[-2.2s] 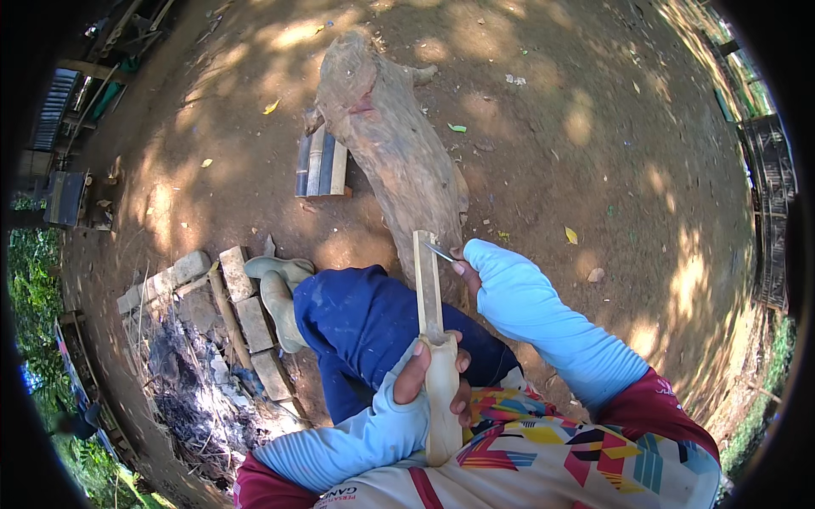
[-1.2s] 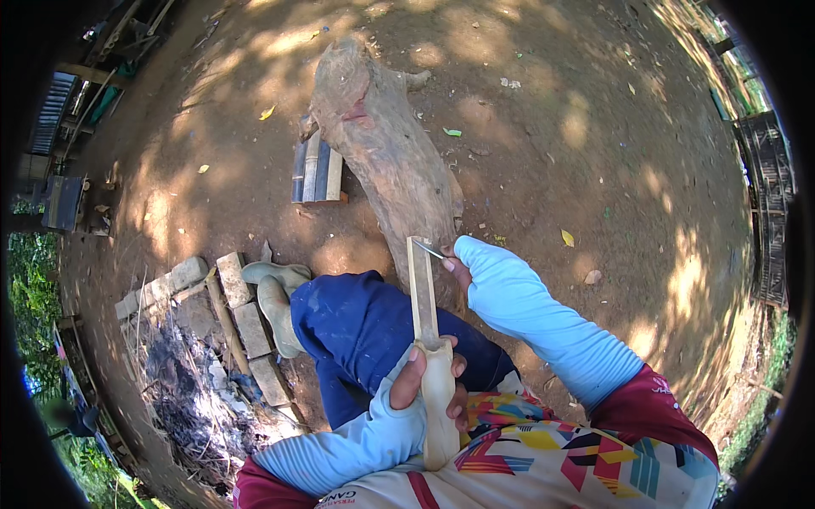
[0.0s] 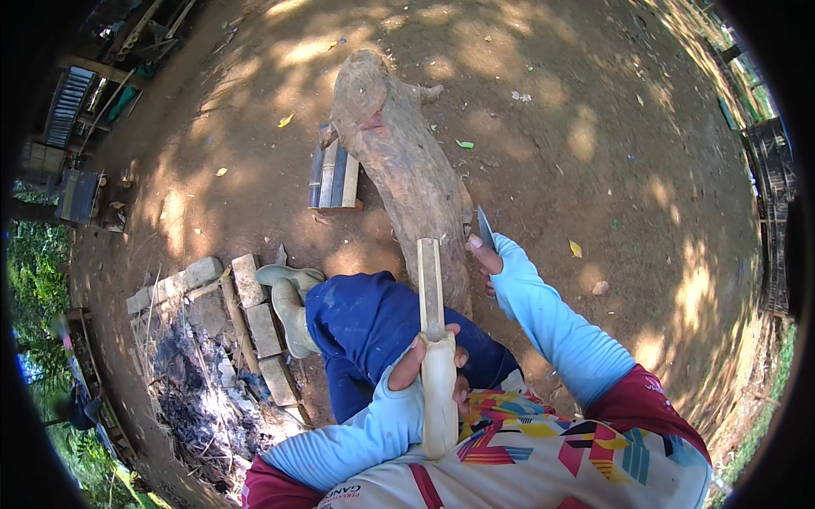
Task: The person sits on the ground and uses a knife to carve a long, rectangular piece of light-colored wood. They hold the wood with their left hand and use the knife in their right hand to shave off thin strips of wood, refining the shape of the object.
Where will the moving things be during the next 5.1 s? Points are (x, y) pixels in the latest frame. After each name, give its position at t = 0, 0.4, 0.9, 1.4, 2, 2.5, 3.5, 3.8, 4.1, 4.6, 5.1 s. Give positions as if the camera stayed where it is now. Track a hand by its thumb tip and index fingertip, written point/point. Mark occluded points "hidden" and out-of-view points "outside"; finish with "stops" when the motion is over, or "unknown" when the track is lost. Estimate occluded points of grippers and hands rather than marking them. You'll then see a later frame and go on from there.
carved light bamboo piece: (434, 333) (416, 342) (369, 395) (360, 427) (369, 435) (384, 437) (307, 401) (320, 406) (361, 420) (408, 454) (405, 472)
small carving knife: (488, 238) (473, 211) (435, 269) (408, 417) (385, 426) (394, 456) (403, 392) (380, 443) (373, 458) (401, 483) (405, 498)
left hand: (413, 338)/(455, 330) (385, 356)/(446, 337) (335, 427)/(418, 412) (344, 479)/(417, 428) outside/(423, 430) outside/(432, 429) (298, 469)/(348, 389) (376, 481)/(335, 416) (389, 480)/(351, 420) (404, 508)/(389, 476) outside/(377, 487)
right hand: (471, 240)/(473, 249) (462, 219)/(468, 212) (438, 290)/(433, 246) (427, 428)/(411, 408) (405, 444)/(386, 418) (413, 471)/(391, 451) (401, 419)/(416, 381) (386, 456)/(359, 422) (382, 478)/(331, 430) (405, 495)/(367, 473) outside/(365, 482)

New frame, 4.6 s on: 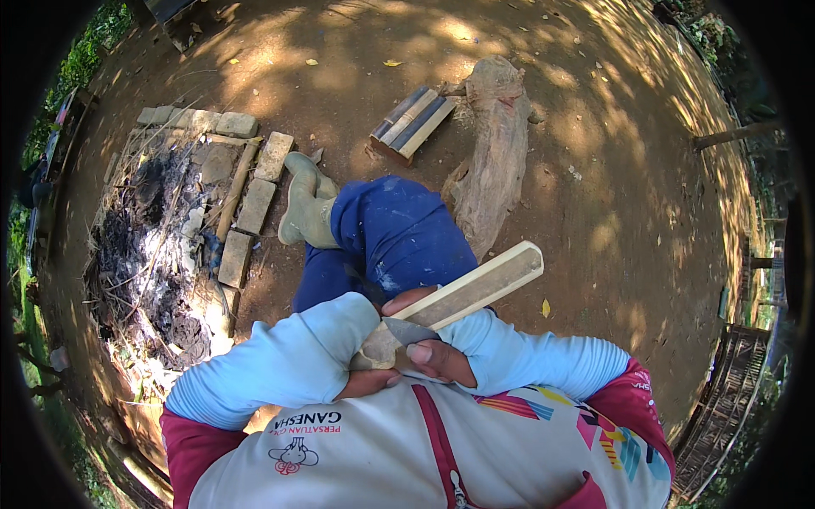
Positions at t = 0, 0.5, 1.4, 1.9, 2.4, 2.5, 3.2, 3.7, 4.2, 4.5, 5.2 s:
carved light bamboo piece: (430, 314) (404, 343) (367, 362) (352, 364) (369, 315) (376, 317) (373, 354) (361, 367) (350, 372) (347, 359) (364, 362)
small carving knife: (418, 336) (415, 353) (422, 354) (453, 321) (365, 366) (363, 371) (389, 365) (394, 366) (404, 355) (418, 329) (386, 370)
left hand: (388, 380)/(387, 340) (365, 397)/(355, 356) (324, 402)/(318, 380) (321, 414)/(315, 386) (353, 393)/(376, 346) (353, 398)/(380, 355) (340, 417)/(351, 391) (325, 426)/(331, 398) (318, 430)/(324, 403) (320, 420)/(315, 385) (337, 420)/(344, 371)
right hand: (411, 354)/(387, 312) (409, 371)/(375, 323) (417, 371)/(387, 335) (442, 341)/(417, 292) (369, 384)/(331, 350) (368, 387)/(328, 353) (387, 382)/(355, 338) (389, 381)/(357, 337) (397, 371)/(369, 329) (412, 348)/(385, 299) (383, 388)/(348, 345)

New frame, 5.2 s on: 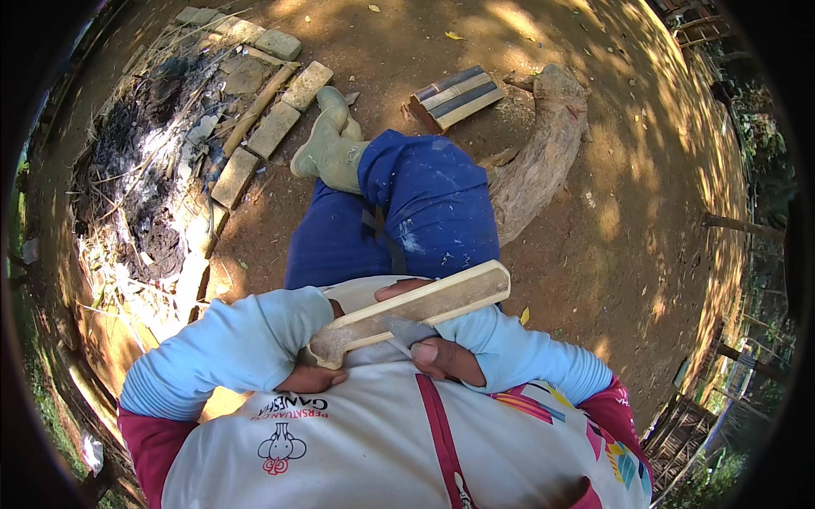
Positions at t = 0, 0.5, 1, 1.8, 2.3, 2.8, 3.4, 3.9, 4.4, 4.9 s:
carved light bamboo piece: (390, 321) (378, 326) (357, 330) (405, 274) (404, 289) (369, 315) (343, 345) (323, 263) (337, 278) (338, 282)
small carving knife: (418, 335) (423, 337) (446, 323) (400, 317) (403, 311) (413, 316) (466, 251) (522, 223) (543, 250) (545, 257)
left hand: (345, 383)/(359, 326) (326, 385)/(343, 325) (303, 388)/(315, 351) (363, 362)/(354, 305) (356, 367)/(358, 308) (325, 383)/(334, 320) (293, 403)/(298, 347) (300, 348)/(297, 294) (309, 354)/(308, 305) (310, 358)/(308, 314)
right hand: (410, 355)/(378, 297) (414, 354)/(384, 293) (440, 341)/(404, 286) (398, 337)/(364, 256) (398, 332)/(363, 276) (409, 334)/(373, 278) (468, 254)/(435, 232) (523, 241)/(515, 211) (538, 264)/(550, 259) (542, 268)/(554, 264)

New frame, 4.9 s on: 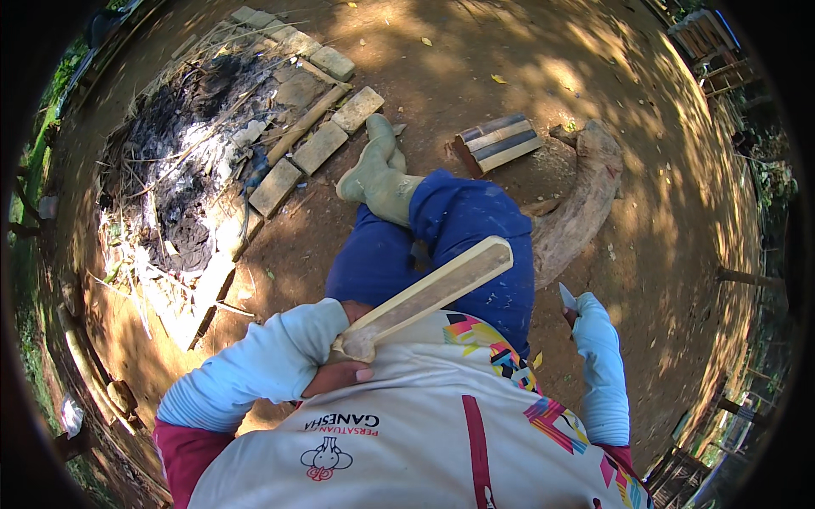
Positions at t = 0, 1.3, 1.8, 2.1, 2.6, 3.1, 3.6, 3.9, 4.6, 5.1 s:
carved light bamboo piece: (405, 309) (365, 242) (350, 205) (348, 199) (341, 211) (351, 232) (453, 242) (494, 250) (273, 163) (373, 182)
small carving knife: (570, 304) (556, 347) (567, 332) (560, 339) (554, 342) (577, 313) (577, 304) (479, 351) (574, 227) (549, 262)
left hand: (370, 377)/(370, 335) (352, 315)/(373, 233) (336, 294)/(366, 188) (336, 301)/(369, 185) (335, 312)/(365, 196) (381, 335)/(387, 257) (455, 384)/(424, 308) (469, 399)/(447, 293) (260, 188)/(262, 172) (385, 226)/(375, 197)
right hand: (567, 314)/(578, 311) (555, 356)/(556, 349) (564, 341)/(569, 339) (558, 349)/(561, 347) (553, 344)/(557, 344) (568, 312)/(568, 312) (561, 302)/(553, 287) (515, 329)/(487, 300) (569, 243)/(578, 230) (545, 273)/(547, 267)

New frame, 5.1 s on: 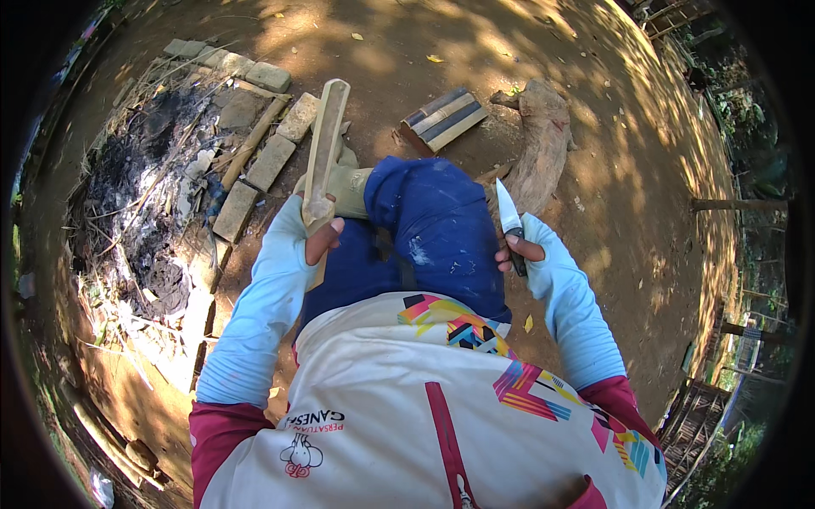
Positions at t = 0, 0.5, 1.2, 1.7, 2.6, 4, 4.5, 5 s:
carved light bamboo piece: (318, 185) (391, 185) (458, 280) (455, 280) (439, 256) (425, 249) (439, 261) (444, 274)
small carving knife: (511, 224) (499, 238) (431, 338) (424, 347) (410, 334) (411, 319) (413, 328) (415, 336)
left hand: (338, 224)/(324, 199) (400, 263)/(362, 204) (443, 374)/(400, 315) (433, 368)/(389, 309) (425, 358)/(382, 297) (433, 339)/(373, 296) (432, 347)/(380, 304) (434, 355)/(382, 310)
right hand: (508, 236)/(510, 230) (494, 262)/(485, 237) (468, 324)/(433, 302) (441, 325)/(435, 306) (427, 341)/(429, 304) (432, 313)/(426, 294) (433, 322)/(431, 305) (434, 322)/(422, 301)

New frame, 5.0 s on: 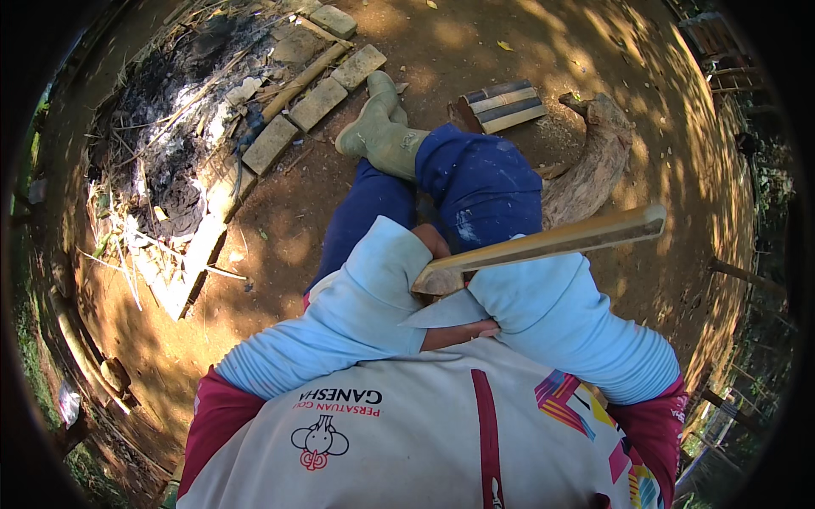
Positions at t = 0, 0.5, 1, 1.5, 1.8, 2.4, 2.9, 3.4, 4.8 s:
carved light bamboo piece: (512, 252) (512, 257) (511, 253) (506, 253) (514, 255) (511, 259) (499, 243) (502, 236) (471, 193)
small carving knife: (456, 310) (462, 311) (461, 305) (464, 291) (459, 305) (460, 302) (461, 282) (472, 272) (469, 239)
left hand: (478, 336)/(436, 274) (480, 328)/(442, 275) (470, 329)/(438, 278) (475, 324)/(437, 278) (480, 335)/(441, 279) (483, 327)/(430, 284) (482, 307)/(432, 267) (473, 300)/(436, 252) (464, 259)/(422, 225)
right hand: (480, 300)/(472, 276) (480, 298)/(475, 281) (482, 289)/(471, 267) (480, 289)/(469, 263) (481, 292)/(470, 275) (473, 293)/(467, 272) (475, 286)/(474, 255) (467, 290)/(479, 257) (496, 250)/(490, 237)

